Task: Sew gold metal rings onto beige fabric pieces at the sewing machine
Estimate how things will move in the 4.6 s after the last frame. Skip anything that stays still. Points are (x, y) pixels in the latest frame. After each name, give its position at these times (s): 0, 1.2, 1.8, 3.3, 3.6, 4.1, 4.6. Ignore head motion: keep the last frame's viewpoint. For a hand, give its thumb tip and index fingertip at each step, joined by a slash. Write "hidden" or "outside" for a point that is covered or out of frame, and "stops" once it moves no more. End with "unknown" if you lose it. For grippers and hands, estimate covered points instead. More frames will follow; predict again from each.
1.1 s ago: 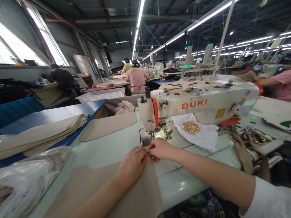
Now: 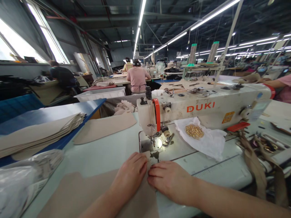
beige fabric panel: (109, 197) (105, 199) (115, 180) (115, 176) (116, 176) (119, 166) (121, 167)
left hand: (147, 162)/(149, 166) (145, 167)/(151, 166) (153, 154)/(156, 153) (151, 152)/(156, 145) (151, 155)/(155, 145) (151, 153)/(154, 144) (151, 152)/(153, 143)
right hand: (152, 187)/(149, 185) (152, 177)/(149, 172) (157, 163)/(155, 160) (157, 158)/(154, 155) (157, 161)/(156, 160) (157, 158)/(156, 157) (156, 157)/(156, 157)

